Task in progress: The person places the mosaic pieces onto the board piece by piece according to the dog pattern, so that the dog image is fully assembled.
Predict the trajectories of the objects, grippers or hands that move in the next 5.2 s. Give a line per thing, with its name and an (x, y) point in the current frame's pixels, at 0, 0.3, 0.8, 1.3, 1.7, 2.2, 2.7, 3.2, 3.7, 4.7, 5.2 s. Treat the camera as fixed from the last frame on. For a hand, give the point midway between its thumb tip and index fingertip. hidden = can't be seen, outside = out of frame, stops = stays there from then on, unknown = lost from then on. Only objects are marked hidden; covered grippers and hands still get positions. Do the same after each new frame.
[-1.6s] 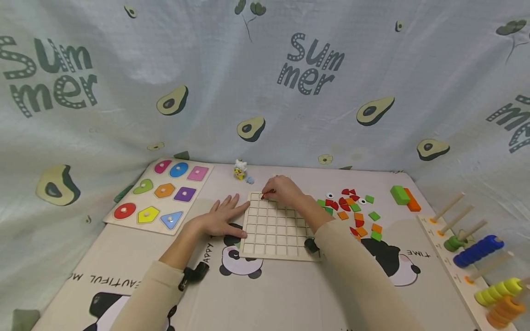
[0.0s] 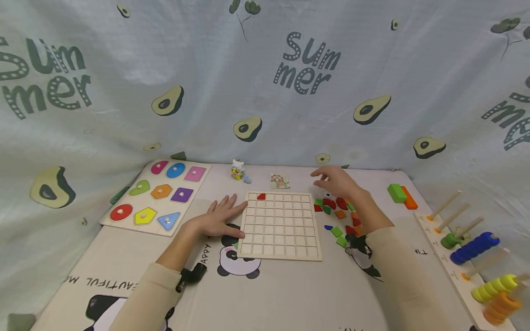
orange square mosaic piece: hidden hidden (346, 198) (308, 187) (270, 196) stops
red quarter-circle mosaic piece: (343, 191) (343, 191) (343, 191) (343, 191) (343, 191) (343, 191) (343, 190) (343, 190) (337, 189) (278, 196) (277, 197)
right hand: (308, 181) (335, 188) (341, 199) (305, 186) (267, 194) (265, 195) (308, 178) (339, 189) (332, 189) (273, 196) (273, 199)

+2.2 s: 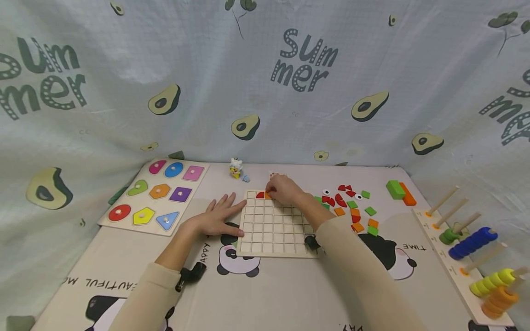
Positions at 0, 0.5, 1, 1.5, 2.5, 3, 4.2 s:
red quarter-circle mosaic piece: (342, 188) (342, 188) (342, 187) (336, 186) (276, 194) stops
right hand: (263, 193) (307, 176) (338, 187) (331, 186) (272, 194) (272, 197) (336, 198)

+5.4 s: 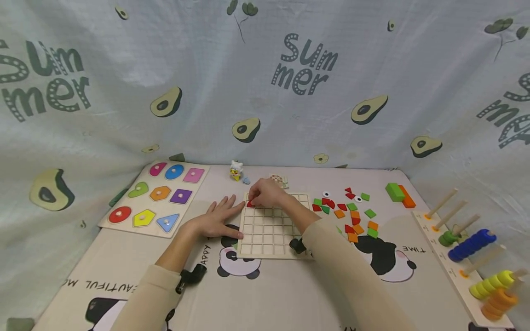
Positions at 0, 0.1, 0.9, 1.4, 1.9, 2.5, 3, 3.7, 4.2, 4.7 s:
white eye mosaic piece: (326, 194) (326, 194) (326, 194) (326, 194) (322, 189) (260, 203) stops
red triangle mosaic piece: (349, 190) (349, 190) (349, 190) (349, 190) (349, 190) (349, 190) (349, 190) (349, 190) (348, 190) (293, 185)
right hand: (248, 202) (248, 202) (288, 181) (319, 195) (317, 189) (255, 201) (254, 202) (341, 182) (343, 188) (290, 185)

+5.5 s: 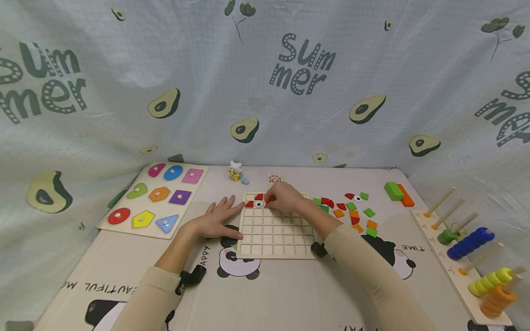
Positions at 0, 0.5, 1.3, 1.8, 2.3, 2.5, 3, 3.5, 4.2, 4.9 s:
white eye mosaic piece: (358, 198) (358, 198) (357, 197) (309, 187) (277, 203) stops
red quarter-circle mosaic piece: (349, 196) (349, 196) (349, 196) (349, 196) (349, 196) (349, 196) (349, 196) (349, 196) (345, 193) (283, 201)
right hand: (263, 205) (289, 187) (351, 199) (305, 187) (272, 202) (272, 204) (285, 194) (340, 189) (339, 194) (279, 202)

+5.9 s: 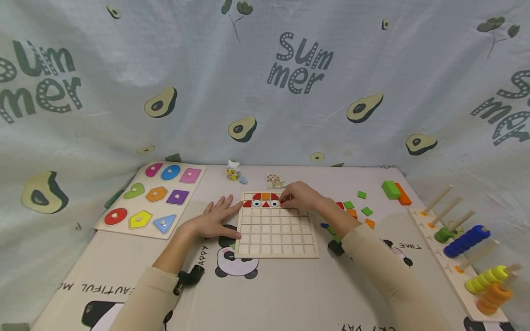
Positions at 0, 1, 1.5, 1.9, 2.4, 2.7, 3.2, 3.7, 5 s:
green square mosaic piece: (362, 195) (354, 189) (263, 200) (248, 211) stops
red quarter-circle mosaic piece: (314, 208) (314, 208) (314, 208) (314, 208) (314, 208) (314, 208) (314, 208) (315, 206) (256, 213)
right hand: (277, 205) (343, 191) (261, 203) (244, 215) (242, 217) (246, 212) (305, 195) (308, 209) (253, 212)

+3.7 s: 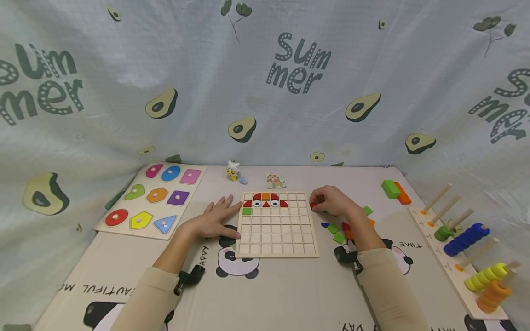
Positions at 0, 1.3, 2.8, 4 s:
red quarter-circle mosaic piece: (314, 205) (256, 212) stops
red quarter-circle mosaic piece: (322, 199) (322, 199) (322, 199) (274, 210)
right hand: (308, 207) (253, 211) (317, 198) (268, 210)

